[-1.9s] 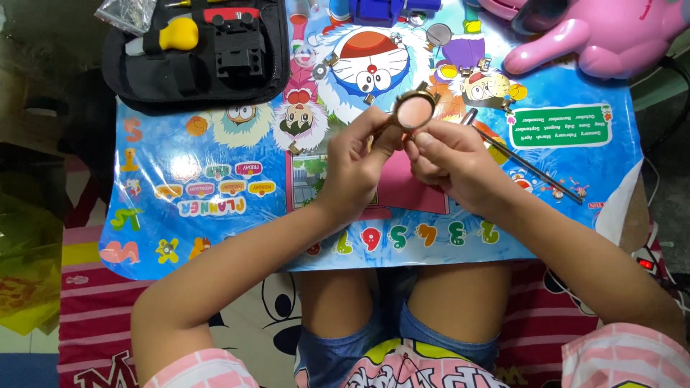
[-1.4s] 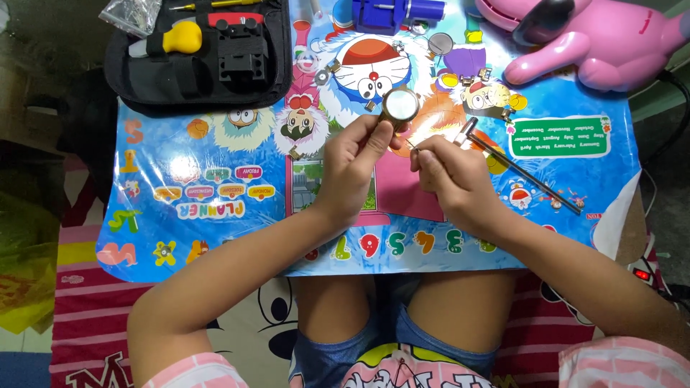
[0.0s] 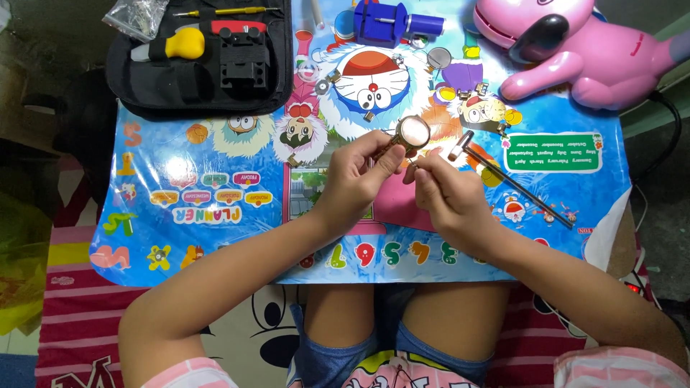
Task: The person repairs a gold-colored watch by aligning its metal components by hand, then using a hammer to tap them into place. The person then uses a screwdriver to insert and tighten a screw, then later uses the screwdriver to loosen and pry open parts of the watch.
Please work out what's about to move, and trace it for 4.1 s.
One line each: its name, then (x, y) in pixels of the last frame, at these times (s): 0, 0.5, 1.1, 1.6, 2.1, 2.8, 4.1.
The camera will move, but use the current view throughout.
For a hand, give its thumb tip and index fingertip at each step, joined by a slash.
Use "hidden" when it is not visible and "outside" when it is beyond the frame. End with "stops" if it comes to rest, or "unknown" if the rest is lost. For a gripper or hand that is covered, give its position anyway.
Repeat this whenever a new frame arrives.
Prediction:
small thin metal screwdriver: (412, 163) (413, 160) (413, 157) (410, 163) (421, 167) (419, 162) (404, 175)
left hand: (401, 147)/(407, 164) (410, 151)/(414, 163) (406, 149)/(404, 168) (404, 151)/(392, 183) (401, 164)/(418, 142) (396, 155)/(404, 115) (388, 161)/(403, 142)
right hand: (423, 170)/(402, 179) (426, 163)/(408, 177) (427, 157)/(411, 179) (419, 167)/(400, 189) (434, 167)/(411, 192) (426, 170)/(405, 175) (408, 186)/(392, 197)

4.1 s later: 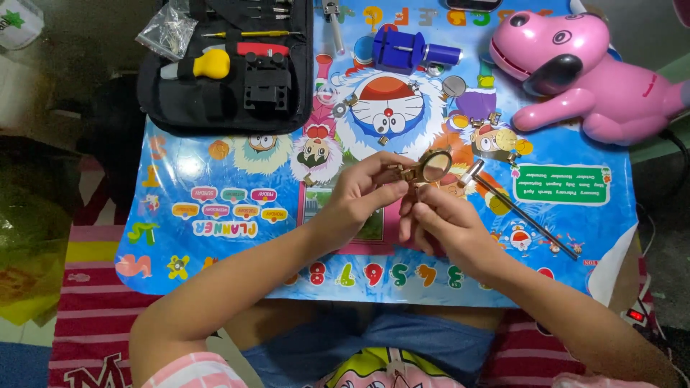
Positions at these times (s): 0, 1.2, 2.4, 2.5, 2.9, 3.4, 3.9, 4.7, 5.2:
gold wristwatch: (433, 167) (443, 179) (432, 168) (431, 168) (407, 144) (426, 177) (434, 181) (429, 182) (419, 181)
small thin metal screwdriver: (417, 194) hidden (421, 197) (420, 198) (439, 186) (501, 158) (508, 181) (487, 202) (482, 160)
left hand: (403, 183)/(418, 165) (415, 194)/(430, 181) (405, 182)/(420, 178) (404, 180)/(419, 176) (380, 150)/(403, 150) (413, 180)/(420, 175) (420, 179)/(421, 179) (420, 176)/(416, 182) (410, 169)/(410, 177)
right hand: (420, 204)/(404, 215) (428, 203)/(406, 225) (427, 203)/(408, 220) (425, 203)/(407, 222) (450, 195)/(430, 225) (435, 181)/(479, 185) (439, 186)/(485, 203) (436, 186)/(474, 209) (432, 175)/(462, 186)

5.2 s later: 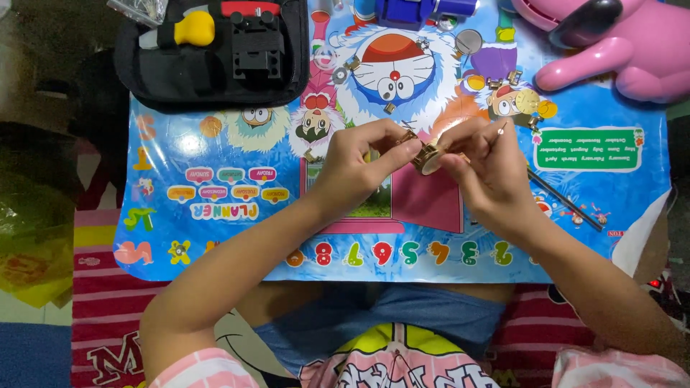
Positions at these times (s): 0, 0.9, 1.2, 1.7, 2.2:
gold wristwatch: (428, 158) (422, 133) (424, 136) (440, 170) (451, 181)
small thin metal screwdriver: (501, 131) (517, 155) (440, 178) (506, 139) (487, 126)
left hand: (418, 144)/(417, 154) (406, 155)/(421, 136) (415, 153)/(425, 141) (433, 183)/(439, 178) (424, 184)/(436, 185)
right hand: (442, 151)/(477, 162) (509, 173)/(501, 175) (442, 185)/(455, 207) (451, 164)/(486, 168) (462, 160)/(480, 157)

